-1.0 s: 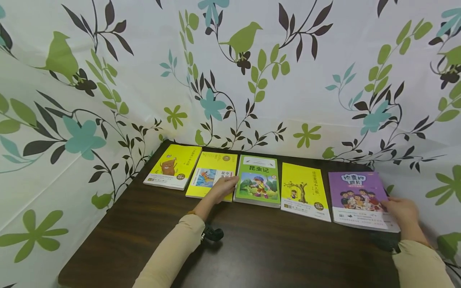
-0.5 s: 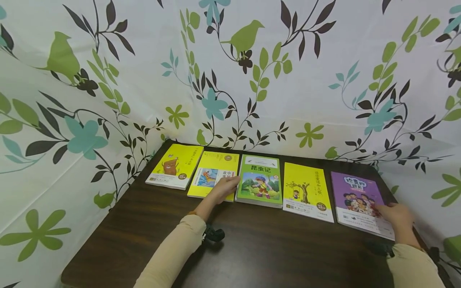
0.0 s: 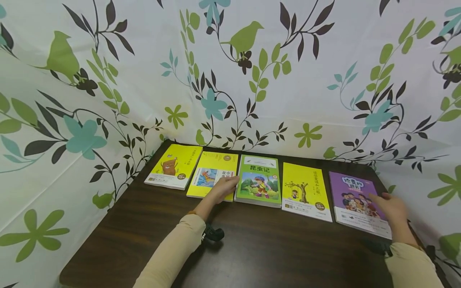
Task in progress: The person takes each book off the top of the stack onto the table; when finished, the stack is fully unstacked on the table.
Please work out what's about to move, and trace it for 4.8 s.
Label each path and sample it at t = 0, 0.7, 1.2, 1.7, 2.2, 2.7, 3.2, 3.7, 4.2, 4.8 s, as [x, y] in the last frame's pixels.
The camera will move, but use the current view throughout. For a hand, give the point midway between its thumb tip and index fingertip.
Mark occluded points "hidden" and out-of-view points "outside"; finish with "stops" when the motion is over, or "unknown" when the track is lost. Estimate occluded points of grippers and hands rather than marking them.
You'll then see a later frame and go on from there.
right hand: [383, 197] [327, 185] [286, 183] [279, 183] [277, 182] [275, 179] [280, 179] [282, 181] [282, 181] [277, 183]

